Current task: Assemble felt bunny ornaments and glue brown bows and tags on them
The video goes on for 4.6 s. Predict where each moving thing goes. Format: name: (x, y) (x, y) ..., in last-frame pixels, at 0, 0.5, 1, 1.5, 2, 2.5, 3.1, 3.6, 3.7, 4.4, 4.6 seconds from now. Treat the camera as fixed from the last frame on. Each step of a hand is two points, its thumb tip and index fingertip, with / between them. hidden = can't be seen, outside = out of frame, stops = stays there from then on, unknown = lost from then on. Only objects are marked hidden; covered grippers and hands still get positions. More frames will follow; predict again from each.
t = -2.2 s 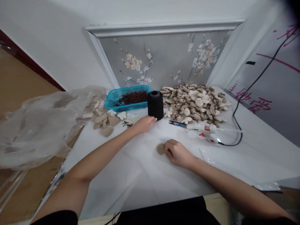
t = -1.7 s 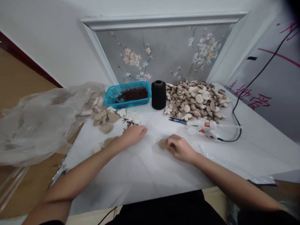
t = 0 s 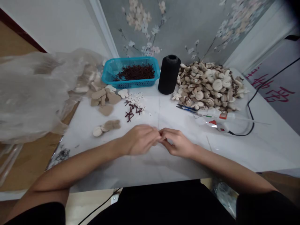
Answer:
tan and white felt bunny: (152, 146) (152, 140) (154, 135) (160, 128) (157, 136) (162, 137) (165, 134) (165, 133) (165, 130) (163, 127) (163, 126)
left hand: (159, 138)/(155, 143) (155, 123)/(152, 129) (157, 145)/(153, 147) (159, 134)/(157, 138) (160, 145)/(156, 147) (165, 129)/(165, 127) (159, 125)/(153, 129) (164, 126)/(157, 126) (165, 132)/(160, 125) (162, 129)/(158, 124) (161, 128)/(159, 123)
right hand: (163, 141)/(162, 145) (160, 143)/(160, 146) (161, 138)/(160, 141) (164, 133)/(166, 133) (165, 140)/(160, 143) (168, 139)/(165, 141) (171, 133)/(171, 136) (169, 131)/(167, 128) (168, 130)/(165, 124) (165, 127)/(165, 129) (164, 127)/(165, 128)

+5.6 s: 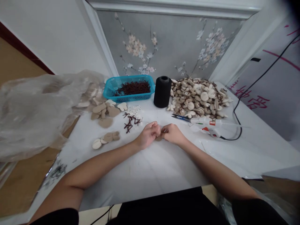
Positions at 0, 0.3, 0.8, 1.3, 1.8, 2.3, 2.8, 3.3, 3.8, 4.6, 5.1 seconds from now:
tan and white felt bunny: (160, 135) (160, 133) (159, 130) (156, 126) (158, 132) (161, 136) (163, 135) (163, 140) (165, 141) (162, 138) (162, 139)
left hand: (160, 125)/(153, 130) (158, 124)/(152, 127) (159, 131)/(157, 131) (157, 125)/(152, 130) (159, 134)/(152, 138) (156, 141)/(163, 137) (161, 139)/(163, 130) (158, 145)/(162, 146) (157, 146)/(158, 149) (159, 141)/(164, 140) (157, 143)/(160, 144)
right hand: (162, 135)/(161, 137) (163, 133)/(162, 135) (160, 129)/(162, 132) (161, 134)/(161, 135) (166, 130)/(161, 132) (166, 129)/(166, 133) (166, 131)/(167, 134) (166, 136)/(166, 139) (165, 136)/(166, 138) (166, 135)/(164, 137) (168, 131)/(165, 129)

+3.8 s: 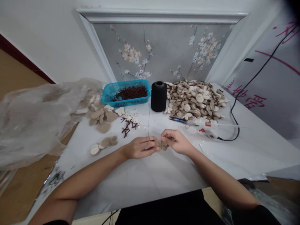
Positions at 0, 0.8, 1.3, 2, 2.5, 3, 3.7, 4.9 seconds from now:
tan and white felt bunny: (162, 144) (160, 141) (159, 143) (119, 146) (119, 149) stops
tan and white felt bunny: (104, 128) (104, 128) (104, 128) (104, 128) (101, 134) (153, 154) (150, 153) (159, 147)
black thread spool: (159, 96) (159, 96) (159, 96) (159, 96) (159, 96) (159, 96) (159, 96) (158, 89)
left hand: (154, 150)/(155, 152) (155, 144)/(160, 144) (154, 147)/(156, 148) (98, 155)/(103, 141) (103, 136)/(104, 130) (145, 152)/(150, 154) (142, 157)/(150, 155) (159, 106)/(160, 109)
right hand: (161, 139)/(163, 142) (163, 138)/(161, 140) (163, 134)/(162, 133) (124, 150)/(121, 150) (130, 157)/(125, 141) (160, 158)/(155, 149) (156, 155)/(154, 158) (166, 150)/(164, 153)

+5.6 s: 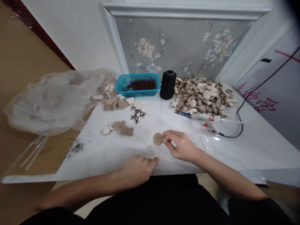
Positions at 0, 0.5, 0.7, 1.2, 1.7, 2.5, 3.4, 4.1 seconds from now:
tan and white felt bunny: (158, 139) (157, 143) (160, 134) (161, 128) (162, 128) (166, 135) (166, 133) (169, 131)
left hand: (149, 166)/(155, 162) (158, 134)/(158, 137) (159, 147)/(158, 151) (160, 141)/(160, 145) (161, 136)/(158, 142) (168, 129)/(168, 132) (165, 130)/(161, 133) (162, 126)/(161, 129)
right hand: (167, 141)/(165, 144) (165, 146)/(164, 148) (167, 139)/(166, 141) (168, 133)/(167, 135) (168, 133)/(168, 134) (171, 138)/(169, 139) (181, 130)/(181, 134) (177, 130)/(178, 132)

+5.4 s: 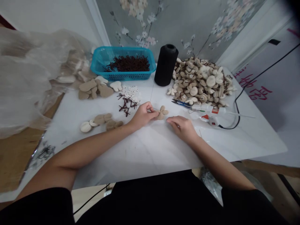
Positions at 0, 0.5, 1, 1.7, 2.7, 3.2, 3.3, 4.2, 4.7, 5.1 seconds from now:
tan and white felt bunny: (162, 113) (165, 122) (162, 111) (165, 121) (166, 124) (163, 112) (163, 113) (161, 113) (160, 109) (162, 115)
left hand: (160, 114)/(151, 112) (162, 125)/(156, 121) (159, 113)/(147, 112) (159, 123)/(154, 124) (160, 123)/(152, 123) (159, 114)/(147, 116) (159, 116)/(149, 118) (160, 103)/(152, 99) (158, 110)/(155, 109) (159, 117)/(160, 116)
right hand: (170, 122)/(167, 123) (168, 115)/(164, 117) (170, 117)/(169, 120) (167, 113)/(163, 117) (168, 115)/(166, 118) (166, 117)/(166, 118) (164, 117)/(164, 119) (160, 114)/(160, 116) (165, 115)/(163, 115) (167, 113)/(165, 114)

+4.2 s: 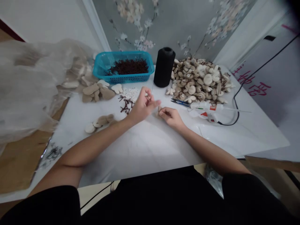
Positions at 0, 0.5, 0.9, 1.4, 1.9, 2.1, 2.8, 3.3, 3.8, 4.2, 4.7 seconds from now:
tan and white felt bunny: (160, 112) (159, 109) (162, 114) (165, 120) (166, 121) (166, 117) (166, 120) (168, 122) (167, 125) (163, 114) (163, 114)
white hot glue gun: (207, 110) (207, 110) (207, 110) (207, 110) (207, 110) (207, 110) (207, 110) (207, 110) (207, 110) (208, 109) (193, 116)
left hand: (159, 102)/(151, 99) (157, 109)/(155, 109) (159, 116)/(160, 115) (159, 122)/(160, 123) (158, 124)/(160, 126) (162, 121)/(164, 114) (161, 126)/(164, 128) (161, 130)/(161, 131) (167, 126)/(167, 125) (164, 117)/(161, 116) (164, 117)/(158, 119)
right hand: (160, 113)/(160, 115) (164, 113)/(163, 114) (166, 112)/(164, 113) (167, 115)/(166, 118) (167, 115)/(167, 118) (169, 113)/(169, 115) (169, 119)/(167, 121) (168, 113)/(167, 113) (177, 121)/(179, 109) (206, 116)/(218, 113) (184, 121)/(189, 126)

